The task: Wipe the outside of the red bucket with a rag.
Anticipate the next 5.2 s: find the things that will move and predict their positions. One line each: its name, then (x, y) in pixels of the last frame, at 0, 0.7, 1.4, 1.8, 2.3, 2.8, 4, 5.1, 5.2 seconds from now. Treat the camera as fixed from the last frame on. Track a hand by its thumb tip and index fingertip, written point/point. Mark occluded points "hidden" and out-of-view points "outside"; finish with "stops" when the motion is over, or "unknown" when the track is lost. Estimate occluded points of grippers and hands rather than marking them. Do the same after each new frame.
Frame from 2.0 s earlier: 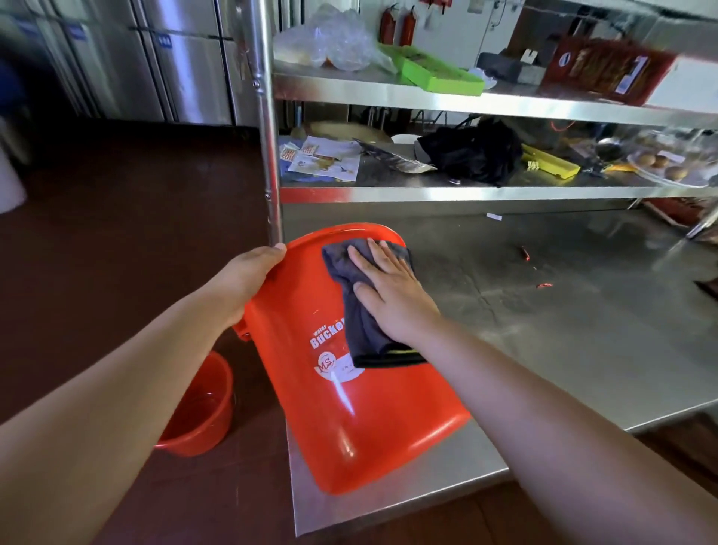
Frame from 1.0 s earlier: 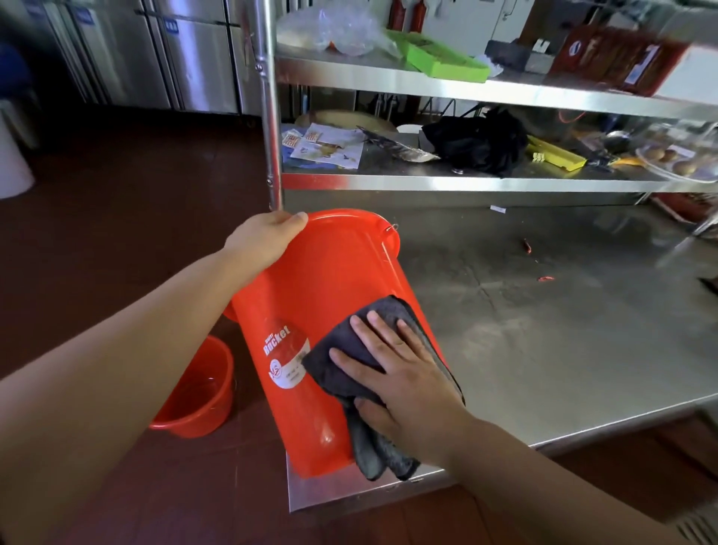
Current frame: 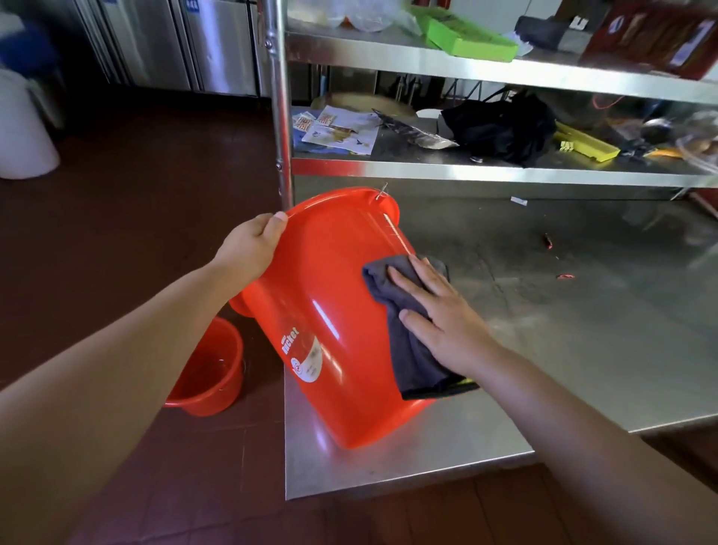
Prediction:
red plastic bucket: (342, 318) (381, 338) (385, 338) (389, 334) (408, 326) (386, 342) (347, 367) (336, 335) (342, 330)
dark gray rag with yellow-green underside: (417, 328) (371, 322) (411, 268) (424, 281) (436, 328) (472, 320) (371, 311) (356, 286) (369, 273)
left hand: (277, 211)/(282, 219) (295, 225)/(299, 246) (270, 244)/(283, 272) (301, 224)/(311, 248) (355, 201)/(333, 241) (326, 252)/(302, 264) (257, 294)/(252, 307) (253, 238)/(251, 269) (252, 248)/(245, 274)
right hand: (400, 310)/(392, 266) (330, 324)/(307, 280) (390, 248)/(379, 218) (391, 278)/(388, 223) (400, 340)/(376, 297) (447, 292)/(439, 263) (326, 272)/(346, 231) (331, 246)/(331, 219) (342, 233)/(329, 233)

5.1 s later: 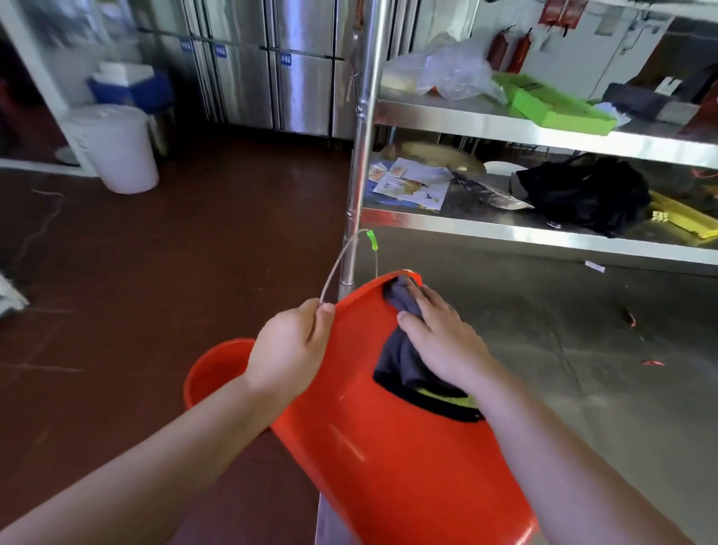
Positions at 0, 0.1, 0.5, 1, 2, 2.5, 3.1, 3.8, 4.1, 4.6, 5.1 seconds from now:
red plastic bucket: (398, 416) (406, 411) (400, 423) (413, 421) (417, 405) (421, 397) (398, 424) (422, 421) (398, 427) (405, 416) (412, 397)
dark gray rag with yellow-green underside: (421, 357) (436, 344) (431, 355) (427, 413) (444, 441) (506, 442) (500, 460) (455, 372) (418, 396) (399, 355) (502, 403)
left hand: (327, 300)/(320, 329) (325, 310)/(314, 333) (323, 305)/(315, 318) (366, 279)/(353, 292) (411, 286)/(381, 276) (401, 299)/(371, 297) (342, 323)/(315, 334) (315, 335)/(315, 332) (350, 281)/(349, 271) (333, 286)/(336, 312) (350, 303)/(359, 322)
right hand: (400, 313)/(401, 282) (411, 298)/(397, 296) (407, 311)/(406, 287) (386, 412)/(379, 353) (380, 446)/(385, 386) (475, 413)/(479, 357) (468, 417)/(482, 364) (428, 335)/(437, 291) (364, 380)/(375, 321) (353, 331)/(365, 283) (470, 370)/(482, 328)

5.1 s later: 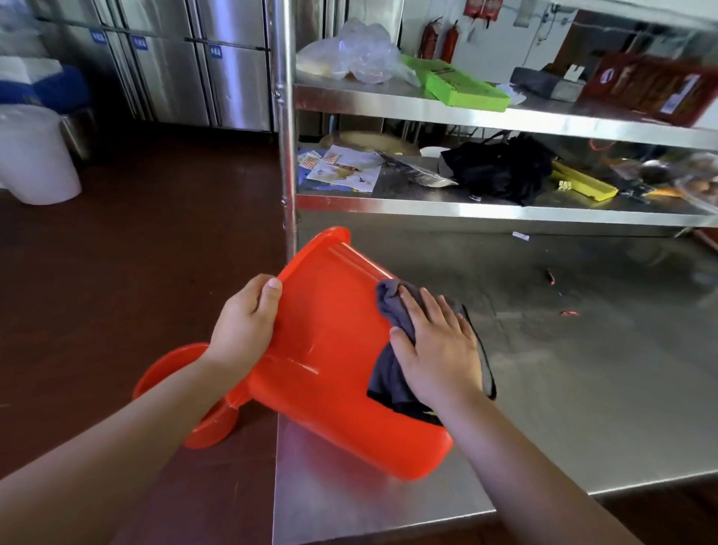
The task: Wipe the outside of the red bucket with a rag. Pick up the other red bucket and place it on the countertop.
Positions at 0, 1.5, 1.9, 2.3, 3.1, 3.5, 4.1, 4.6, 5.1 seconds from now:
red plastic bucket: (342, 360) (323, 387) (311, 373) (306, 360) outside outside (13, 510) (31, 525) (45, 517)
dark gray rag with yellow-green underside: (424, 354) (387, 380) (338, 336) (405, 343) (211, 419) (120, 441) (162, 438) (183, 431) (200, 416)
left hand: (274, 278)/(287, 296) (246, 268)/(245, 313) (252, 290)/(235, 313) (254, 297)/(235, 296) outside outside (25, 519)/(30, 516) outside/(70, 538) (160, 416)/(155, 431)
right hand: (394, 328)/(404, 290) (339, 360)/(359, 319) (291, 315)/(300, 274) (402, 307)/(393, 286) (183, 393)/(172, 379) (112, 417)/(106, 407) (159, 419)/(157, 411) (182, 413)/(180, 409) (201, 403)/(197, 398)

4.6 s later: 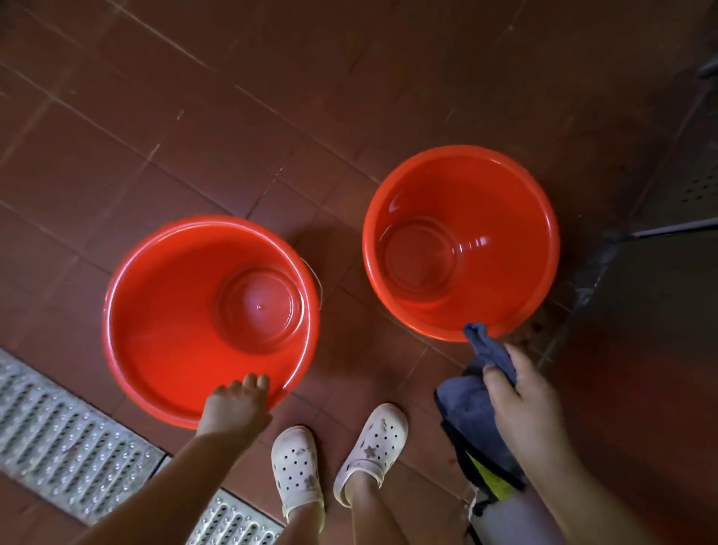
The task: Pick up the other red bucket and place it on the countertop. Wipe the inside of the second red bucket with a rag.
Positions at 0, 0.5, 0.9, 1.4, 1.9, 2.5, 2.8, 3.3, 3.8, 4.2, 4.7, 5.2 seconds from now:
red plastic bucket: (211, 320) (223, 332) stops
red plastic bucket: (460, 243) (452, 246) (467, 254) outside hidden hidden hidden hidden hidden hidden hidden hidden
dark gray rag with yellow-green underside: (480, 418) (518, 403) (588, 450) hidden hidden hidden hidden hidden hidden hidden hidden hidden
left hand: (256, 463)/(252, 414) (410, 287)/(388, 297) (408, 302)/(398, 306) unknown
right hand: (486, 368)/(480, 346) (520, 361)/(518, 344) (588, 393)/(584, 357) unknown

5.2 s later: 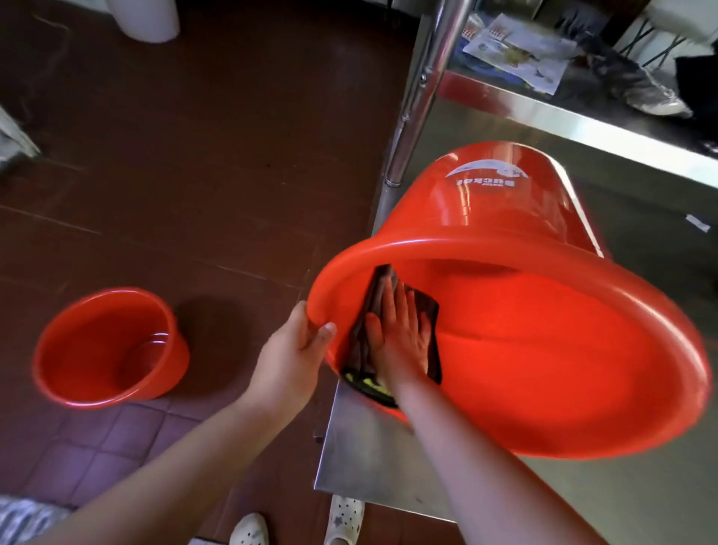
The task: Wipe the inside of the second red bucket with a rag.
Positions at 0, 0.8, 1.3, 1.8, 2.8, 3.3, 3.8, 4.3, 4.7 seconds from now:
red plastic bucket: (507, 309) (499, 302) (514, 325) (504, 325) (461, 300) (484, 327) (496, 354) (485, 349) (494, 337)
dark gray rag with yellow-green underside: (390, 335) (377, 373) (440, 310) (377, 380) (378, 339) (413, 327) (407, 341) (387, 327) (426, 305)
left hand: (332, 323)/(327, 316) (332, 348)/(327, 341) (335, 309)/(315, 317) (331, 360)/(326, 340) (295, 334)/(277, 324) (302, 291)/(287, 285) (318, 349)/(300, 352) (306, 304)/(285, 305) (334, 358)/(328, 349)
right hand: (369, 316)/(390, 279) (346, 359)/(371, 315) (411, 290)/(429, 263) (344, 367)/(371, 320) (349, 323)/(370, 285) (391, 310)/(407, 274) (381, 319)/(408, 290) (369, 306)/(391, 269) (404, 287)/(422, 257)

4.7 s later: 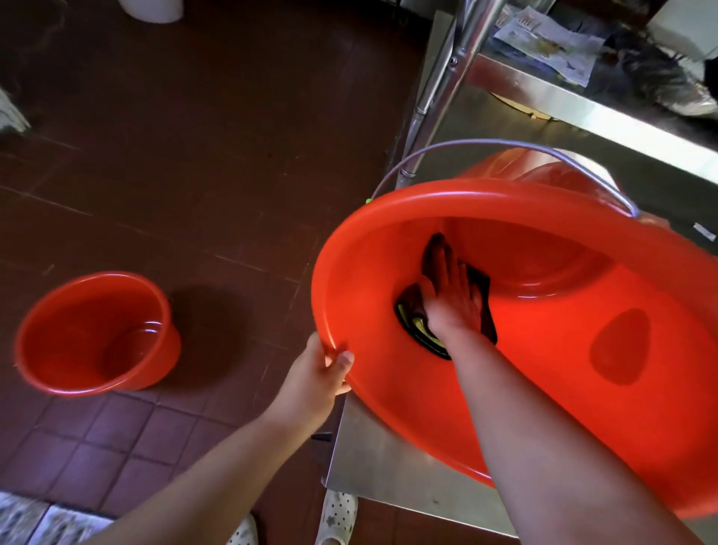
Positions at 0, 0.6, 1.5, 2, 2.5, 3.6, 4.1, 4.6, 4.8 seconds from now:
red plastic bucket: (527, 331) (531, 351) (538, 332) (520, 317) (532, 332) (521, 340) (503, 331) (509, 362) (506, 339)
dark gray rag with yellow-green underside: (444, 299) (414, 340) (395, 360) (454, 309) (388, 374) (376, 360) (443, 312) (375, 365) (422, 318)
left hand: (352, 348)/(347, 339) (338, 303)/(324, 306) (342, 323)/(326, 321) (347, 356)/(324, 331) (339, 344)/(328, 334) (322, 326)/(309, 324) (328, 359)/(319, 350) (314, 328)/(300, 328) (314, 293)/(301, 286)
right hand: (423, 279)/(442, 248) (394, 325)/(415, 281) (376, 346)/(399, 302) (429, 294)/(440, 259) (358, 366)/(380, 312) (353, 349)/(373, 299) (418, 290)/(434, 260) (353, 353)/(374, 304) (403, 301)/(422, 263)

